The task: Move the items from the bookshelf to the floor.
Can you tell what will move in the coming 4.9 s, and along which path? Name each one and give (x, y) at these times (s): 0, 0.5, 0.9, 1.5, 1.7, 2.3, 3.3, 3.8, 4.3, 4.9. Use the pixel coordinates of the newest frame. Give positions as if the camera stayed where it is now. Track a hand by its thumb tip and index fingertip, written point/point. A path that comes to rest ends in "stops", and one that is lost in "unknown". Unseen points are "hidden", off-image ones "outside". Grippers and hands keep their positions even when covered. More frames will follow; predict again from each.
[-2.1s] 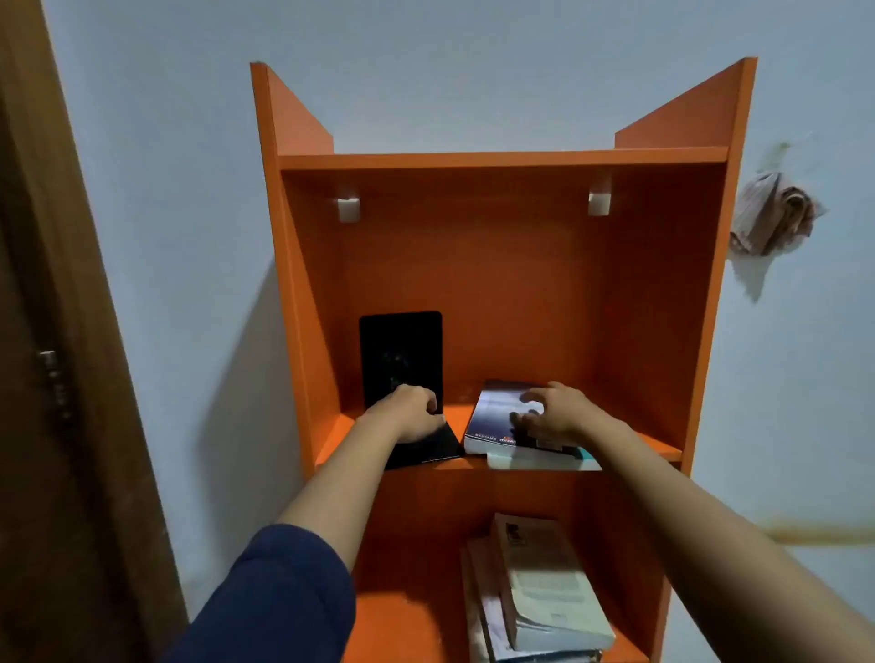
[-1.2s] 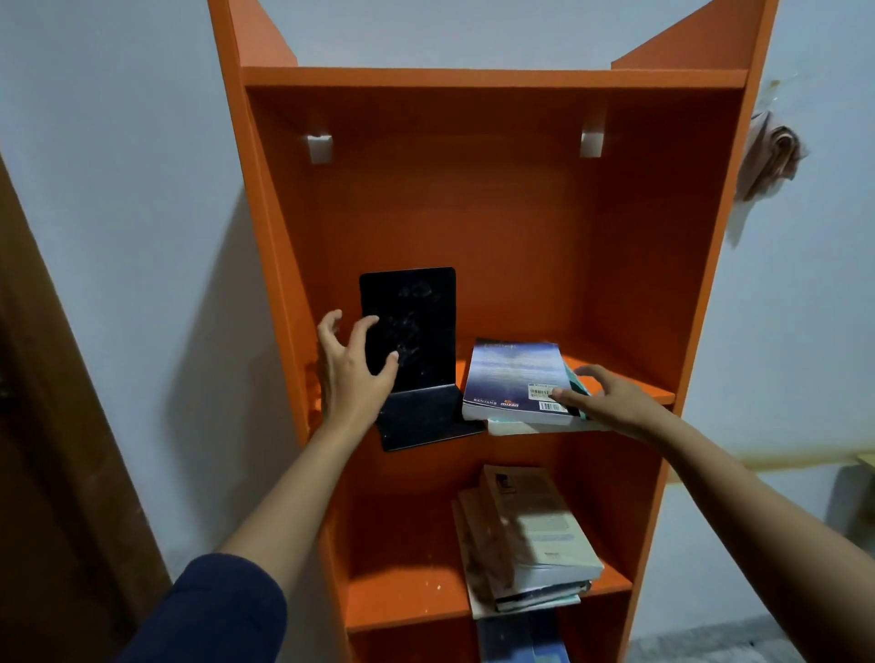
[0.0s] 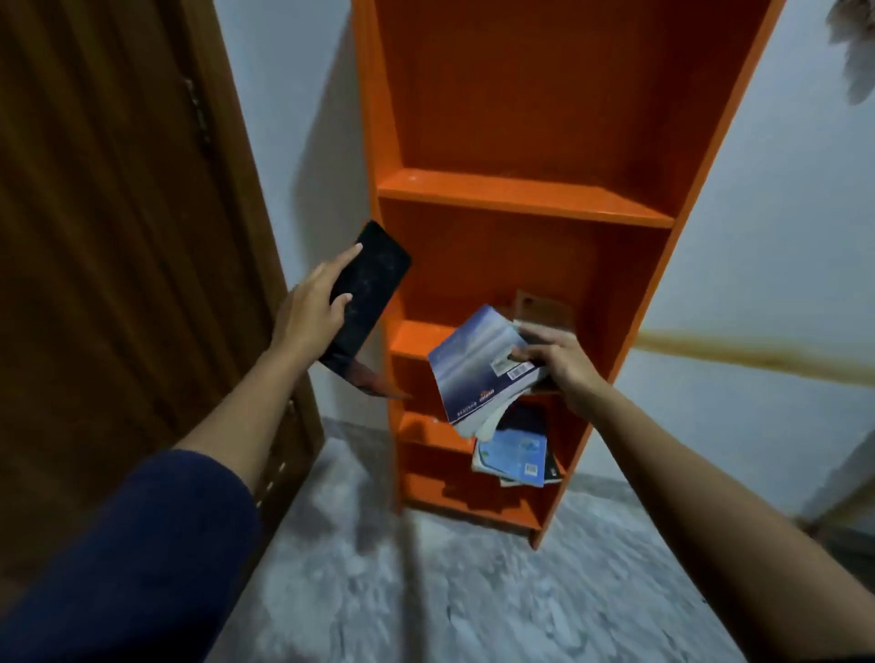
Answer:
black metal bookend: (361, 314) (197, 428) (178, 464) (274, 582) (273, 599) (277, 605) (275, 630) (276, 629) (291, 624) (291, 624)
purple book stacked with teal book: (484, 369) (317, 437) (298, 464) (322, 526) (320, 546) (321, 561) stops
left hand: (348, 291)/(356, 238) (185, 415)/(186, 376) (169, 444)/(156, 425) (252, 574)/(245, 548) (257, 601)/(250, 574) (267, 609)/(261, 587) (266, 639)/(259, 620) (269, 637)/(257, 626) (254, 586)/(240, 587) (309, 416)/(304, 412)
right hand: (515, 358)/(510, 326) (338, 421)/(337, 407) (310, 444)/(314, 434) (336, 516)/(329, 509) (336, 536)/(331, 526) (340, 561)/(337, 546) (341, 576)/(339, 560) (341, 574)/(339, 570) (317, 535)/(310, 524) (351, 406)/(353, 396)

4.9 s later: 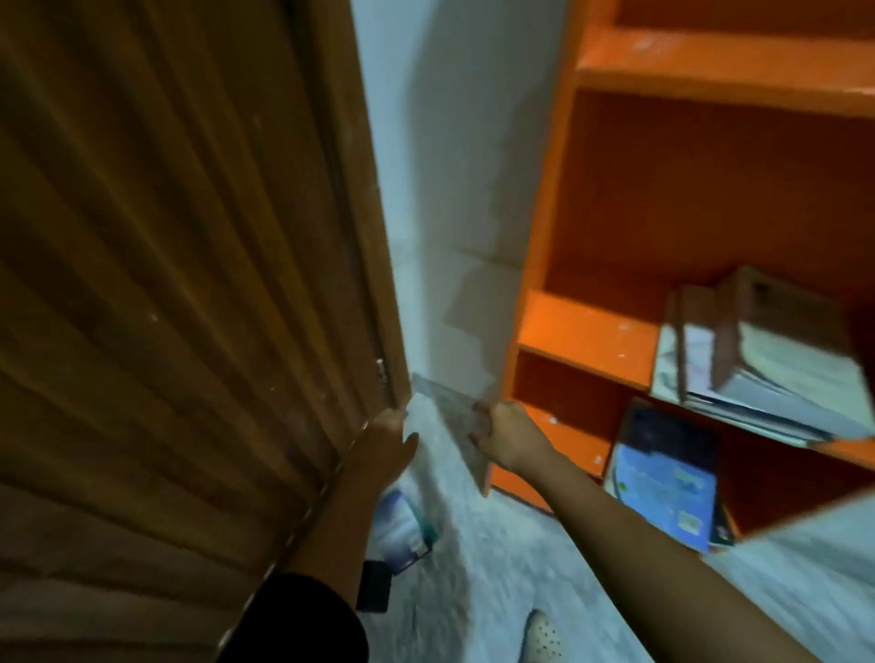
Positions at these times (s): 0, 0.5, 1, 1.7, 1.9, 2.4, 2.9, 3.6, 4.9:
book stack with thick cream paperback: (772, 358) (772, 358) (781, 354) (782, 386) (781, 387) (770, 390) (768, 389) (769, 393) (753, 403)
book stack with light blue textbook: (666, 476) (666, 476) (663, 479) (656, 488) (659, 487) (654, 493) (650, 498) (659, 508) (660, 535)
left hand: (412, 428)/(405, 415) (627, 471)/(608, 446) (642, 491)/(612, 458) (641, 512)/(615, 473) (651, 512)/(616, 477) (650, 512)/(611, 478) (626, 519)/(606, 491) (640, 517)/(622, 484) (640, 530)/(629, 497)
right hand: (472, 429)/(474, 408) (799, 448)/(811, 443) (851, 394)/(843, 405) (834, 435)/(833, 433) (838, 432)/(836, 428) (819, 437)/(830, 420) (821, 433)/(825, 400) (821, 428)/(796, 408) (769, 450)/(792, 411)

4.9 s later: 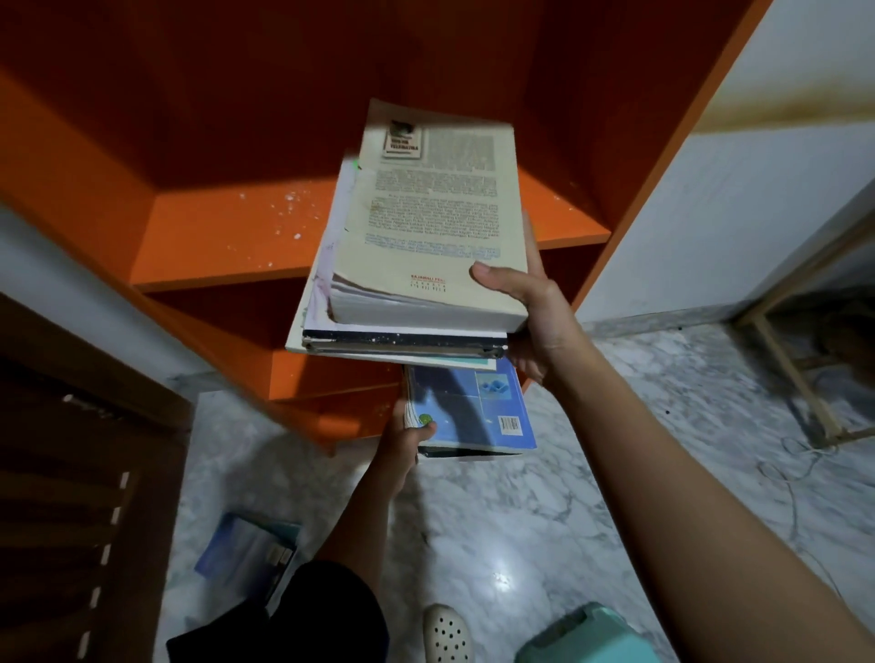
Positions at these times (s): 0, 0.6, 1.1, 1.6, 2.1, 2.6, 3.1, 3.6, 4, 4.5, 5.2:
book stack with thick cream paperback: (427, 226) (140, 606) outside (153, 594) (230, 584) (252, 561) (256, 549) (284, 593) stops
book stack with light blue textbook: (469, 407) outside outside outside outside outside (213, 643) (231, 586) (246, 567) (242, 566) (222, 577)
left hand: (436, 425)/(417, 396) outside/(164, 642) outside outside outside outside (183, 660)/(153, 662) (214, 612)/(186, 615) (244, 603)/(223, 606) (256, 596)/(227, 600) (207, 612)/(186, 613)
right hand: (468, 278)/(483, 217) (233, 658)/(261, 508) outside/(43, 572) (187, 581)/(184, 538) (253, 574)/(247, 542) (277, 560)/(263, 538) (276, 556)/(265, 546) (257, 547)/(251, 539) (269, 532)/(255, 510) (263, 538)/(253, 512) (236, 562)/(235, 547)

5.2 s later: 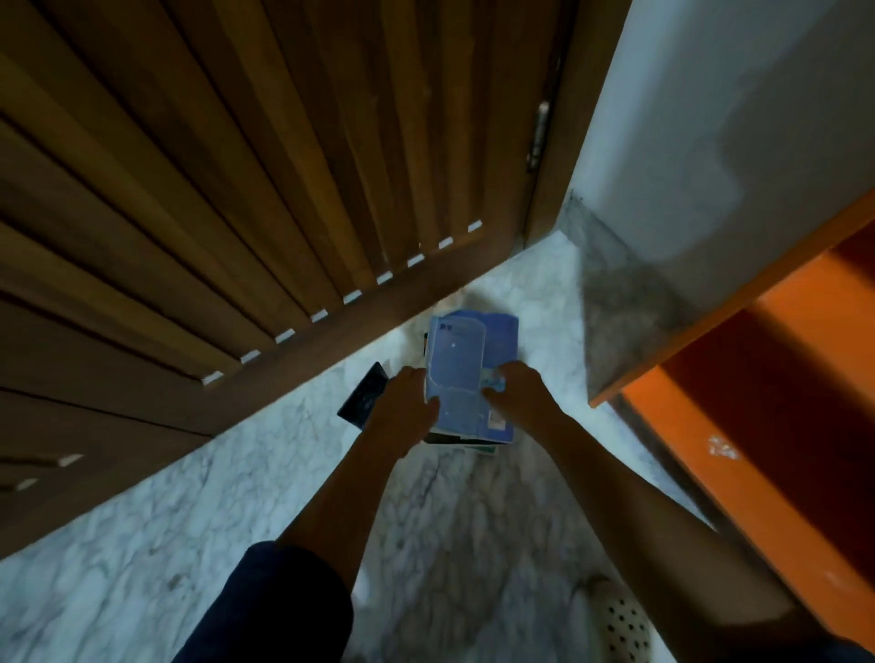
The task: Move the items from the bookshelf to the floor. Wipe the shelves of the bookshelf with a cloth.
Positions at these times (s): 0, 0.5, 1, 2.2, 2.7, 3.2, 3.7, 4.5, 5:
left hand: (435, 390)/(422, 367) outside/(470, 4) unknown
right hand: (488, 386)/(496, 372) outside unknown

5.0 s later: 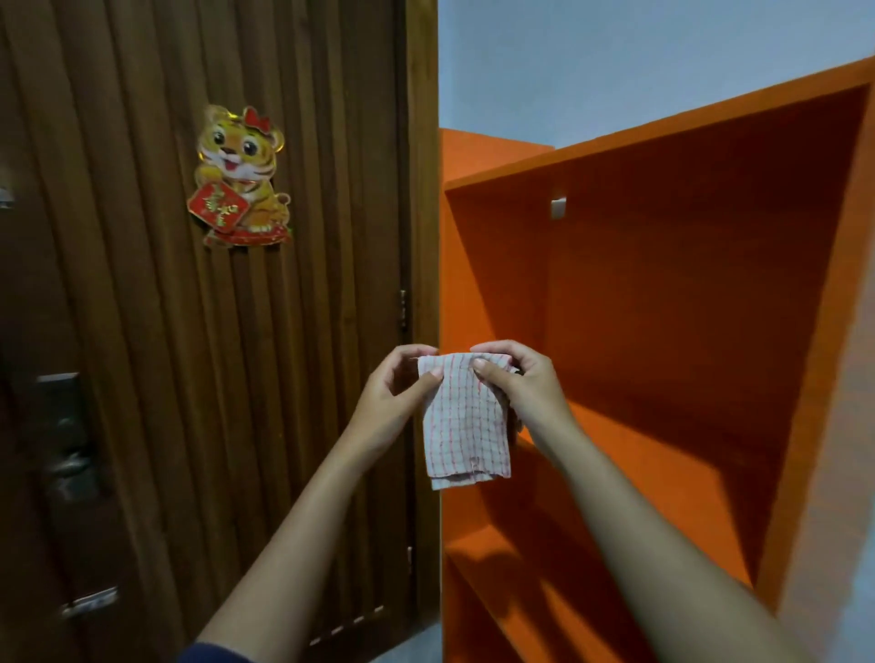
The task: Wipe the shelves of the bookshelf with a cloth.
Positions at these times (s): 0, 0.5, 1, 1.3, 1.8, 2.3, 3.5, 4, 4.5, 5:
checkered cloth: (465, 418) (434, 361) (508, 345) (537, 374) (639, 481) (680, 479) (608, 400) (545, 392) (455, 394) (558, 370)
left hand: (441, 368)/(440, 352) (414, 322)/(414, 311) (488, 307)/(491, 300) (523, 327)/(527, 320) (645, 420)/(644, 412) (603, 405)/(614, 408) (556, 402)/(555, 395) (466, 337)/(465, 315) (448, 328)/(438, 296) (447, 325)/(430, 296)
right hand: (477, 359)/(473, 355) (441, 311)/(436, 309) (516, 304)/(512, 302) (555, 326)/(547, 324) (682, 417)/(686, 397) (646, 460)/(695, 468) (580, 389)/(595, 382) (536, 389)/(533, 376) (451, 392)/(445, 382) (553, 371)/(551, 363)

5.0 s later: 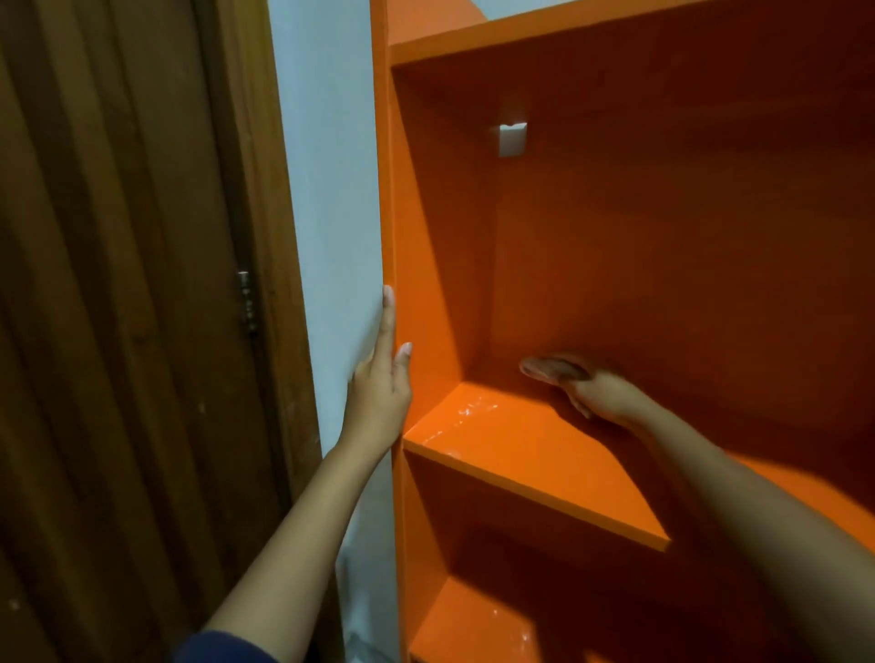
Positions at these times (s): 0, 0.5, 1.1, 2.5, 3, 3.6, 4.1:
checkered cloth: (550, 370) (490, 368) (436, 419) (417, 536) (505, 604) outside outside
left hand: (412, 338)/(386, 290) (422, 340)/(397, 286) (417, 339)/(391, 286) (406, 373)/(381, 312) (427, 533)/(435, 509) (468, 651)/(459, 651) (470, 655)/(458, 647)
right hand: (551, 376)/(540, 363) (481, 369)/(472, 360) (444, 412)/(425, 402) (428, 529)/(415, 513) (520, 602)/(507, 587) outside outside

